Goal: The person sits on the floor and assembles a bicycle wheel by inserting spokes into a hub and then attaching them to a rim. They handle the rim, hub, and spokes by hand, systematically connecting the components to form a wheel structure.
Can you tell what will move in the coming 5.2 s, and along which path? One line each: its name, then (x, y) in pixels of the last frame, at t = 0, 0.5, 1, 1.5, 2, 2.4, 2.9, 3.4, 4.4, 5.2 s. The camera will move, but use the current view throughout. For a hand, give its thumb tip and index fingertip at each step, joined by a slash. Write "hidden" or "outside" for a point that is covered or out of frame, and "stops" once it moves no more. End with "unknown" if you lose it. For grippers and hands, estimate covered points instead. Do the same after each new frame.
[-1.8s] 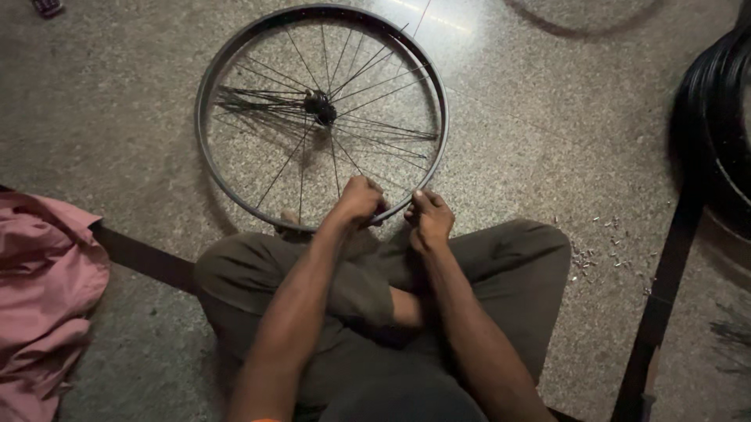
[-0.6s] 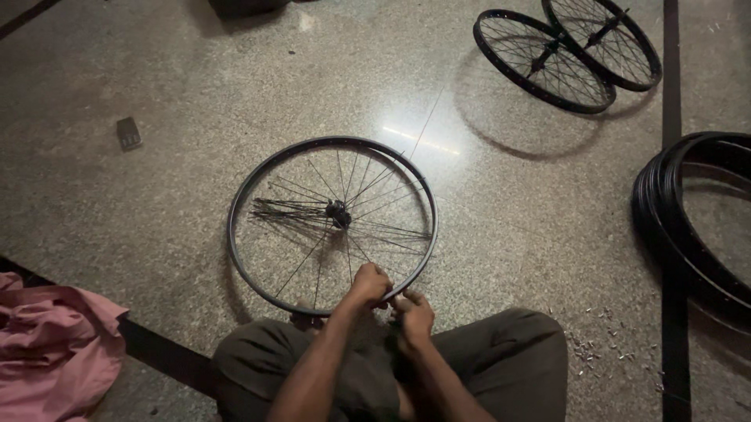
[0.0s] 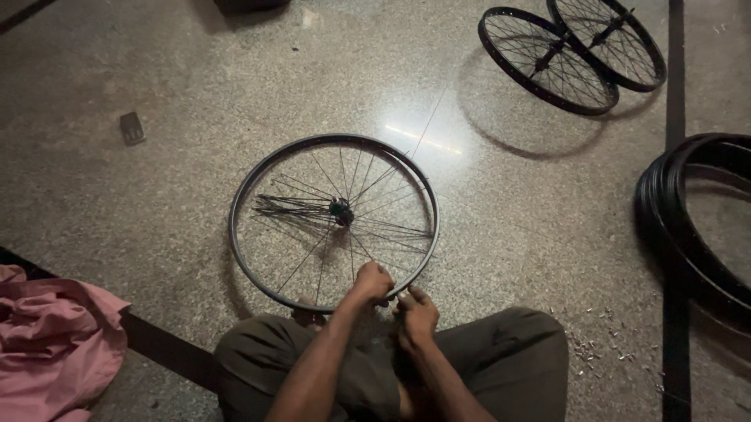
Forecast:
partly laced bicycle wheel: (338, 217) (338, 216) (335, 216) (335, 219) (335, 213) (334, 213) (323, 208) (330, 204) (333, 204) (325, 205)
left hand: (393, 281)/(389, 285) (393, 280)/(389, 284) (392, 280)/(388, 284) (390, 282)/(388, 287) (389, 279)/(387, 284) (387, 279)/(386, 286) (360, 267)/(351, 264) (353, 222)/(352, 224) (352, 230)/(344, 222) (366, 246)/(368, 245)
right hand: (402, 295)/(407, 288) (399, 300)/(398, 296) (406, 291)/(400, 290) (401, 298)/(403, 288) (403, 290)/(399, 290) (400, 293)/(397, 288) (369, 221)/(377, 207) (372, 210)/(378, 213) (347, 187)/(344, 190) (421, 285)/(415, 280)

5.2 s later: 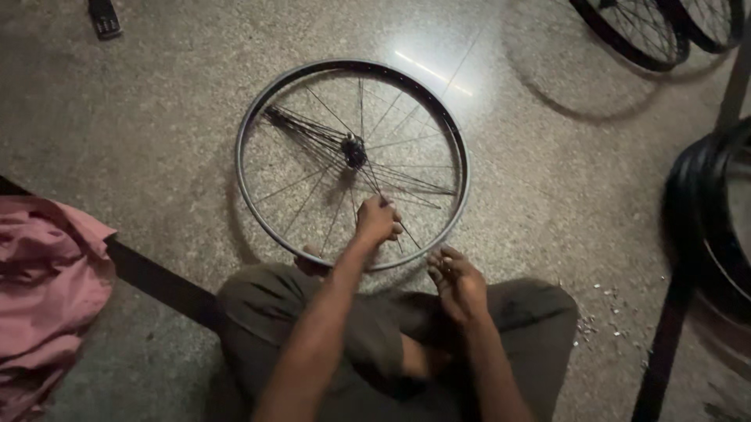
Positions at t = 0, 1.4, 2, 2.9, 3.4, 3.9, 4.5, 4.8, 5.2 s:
partly laced bicycle wheel: (353, 158) (354, 163) (360, 171) (362, 174) (361, 172) (360, 175) (359, 175) (360, 172) (353, 159)
left hand: (392, 210)/(393, 208) (404, 243)/(395, 254) (409, 244)/(402, 249) (412, 249)/(405, 255) (411, 250)/(402, 250) (407, 252)/(399, 250) (406, 250)/(398, 249) (406, 247)/(400, 248) (379, 233)/(367, 221)
right hand: (446, 262)/(440, 254) (445, 242)/(442, 241) (414, 268)/(412, 264) (416, 265)/(410, 266) (420, 263)/(411, 265) (416, 269)/(417, 258) (416, 269)/(416, 260) (415, 266)/(413, 262) (446, 255)/(447, 249)

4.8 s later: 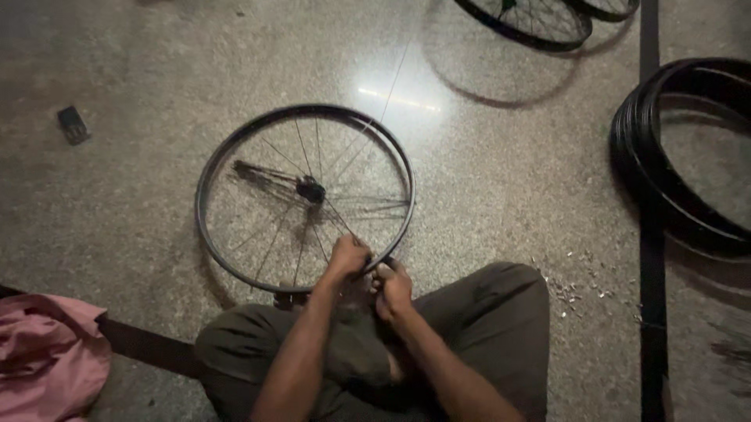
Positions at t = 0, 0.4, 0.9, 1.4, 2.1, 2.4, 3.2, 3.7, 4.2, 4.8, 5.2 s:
partly laced bicycle wheel: (307, 193) (296, 183) (293, 184) (309, 182) (335, 213) (329, 213) (336, 213) (349, 223) (348, 235) (337, 221) (338, 230)
left hand: (369, 250)/(365, 253) (339, 244)/(326, 236) (354, 237)/(349, 237) (369, 253)/(369, 260) (386, 274)/(387, 281) (383, 277)/(380, 279) (392, 267)/(393, 273) (401, 281)/(400, 284) (398, 297)/(398, 303) (382, 295)/(381, 286) (395, 289)/(393, 292)
right hand: (382, 266)/(380, 262) (411, 248)/(411, 242) (411, 240)/(406, 234) (403, 241)/(401, 242) (396, 287)/(394, 285) (390, 284)/(391, 283) (399, 280)/(396, 278) (403, 294)/(403, 291) (400, 303)/(402, 301) (403, 291)/(405, 289) (405, 297)/(401, 293)

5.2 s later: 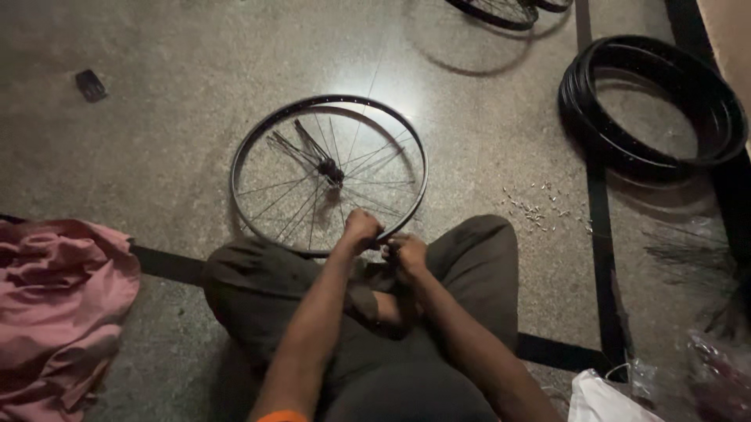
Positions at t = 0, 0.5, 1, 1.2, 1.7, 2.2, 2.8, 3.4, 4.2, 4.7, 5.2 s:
partly laced bicycle wheel: (330, 175) (331, 170) (331, 155) (329, 149) (329, 147) (331, 153) (330, 150) (331, 152) (329, 155) (316, 162) (316, 161)
left hand: (382, 227)/(379, 229) (384, 220)/(379, 222) (377, 207)/(371, 205) (377, 206)/(369, 204) (378, 202)/(367, 200) (380, 210)/(371, 211) (378, 205)/(367, 203) (378, 212)/(370, 208) (370, 213)/(367, 215) (332, 222)/(320, 218) (336, 179)/(329, 180)
right hand: (390, 239)/(387, 236) (391, 237)/(393, 233) (386, 226)/(386, 222) (386, 222)/(388, 219) (386, 220)/(386, 216) (393, 215)/(384, 220) (389, 219)/(387, 219) (392, 220)/(388, 221) (384, 223)/(379, 223) (402, 201)/(403, 200) (344, 156)/(338, 160)

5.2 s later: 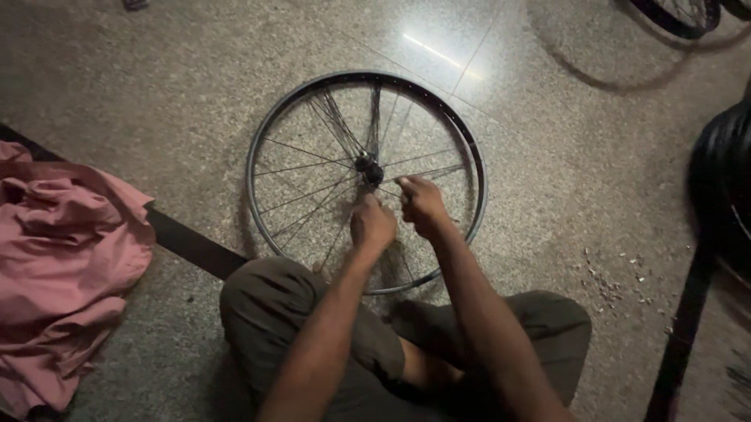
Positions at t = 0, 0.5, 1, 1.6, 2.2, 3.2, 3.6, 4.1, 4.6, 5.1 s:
left hand: (387, 204)/(377, 202) (385, 204)/(378, 200) (392, 202)/(394, 196) (415, 263)/(411, 269) (427, 253)/(422, 260) (427, 245)/(420, 243) stops
right hand: (403, 180)/(394, 182) (383, 161)/(385, 168) (417, 273)/(415, 277) (445, 257)/(444, 259) (464, 269)/(460, 264) (434, 272)/(432, 267) (433, 271)/(432, 266) (434, 269)/(434, 265) (435, 268)/(435, 263) (435, 262)/(432, 255)

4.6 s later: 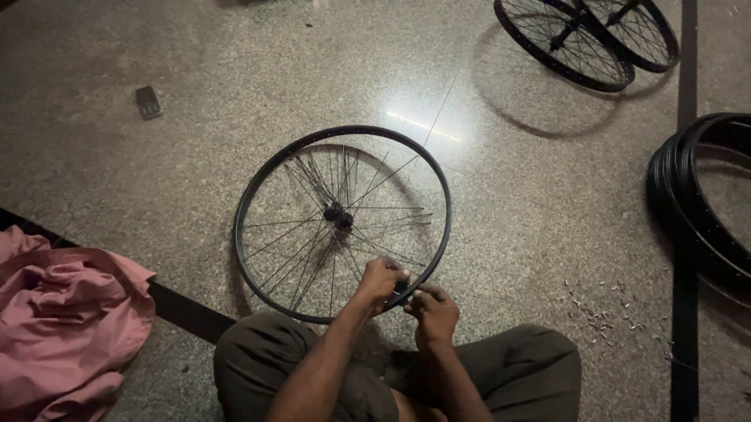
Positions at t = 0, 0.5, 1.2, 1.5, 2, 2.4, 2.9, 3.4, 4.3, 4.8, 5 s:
partly laced bicycle wheel: (340, 220) (339, 222) (341, 223) (341, 225) (342, 227) (342, 227) (325, 226) (330, 228) (351, 207) (348, 210) (347, 214)
left hand: (410, 270)/(404, 272) (406, 271)/(400, 274) (410, 274)/(403, 274) (411, 276)/(404, 279) (413, 280)/(407, 283) (411, 280)/(402, 280) (379, 276)/(348, 267) (378, 277)/(381, 281) (414, 265)/(406, 266) (412, 268)/(405, 266) (412, 272)/(404, 270)
right hand: (418, 292)/(418, 288) (418, 288)/(415, 284) (421, 292)/(427, 281) (421, 293)/(428, 281) (423, 293)/(421, 283) (423, 294)/(421, 287) (435, 294)/(433, 286) (428, 294)/(425, 292) (434, 287)/(432, 282) (418, 292)/(420, 287) (420, 293)/(421, 288)

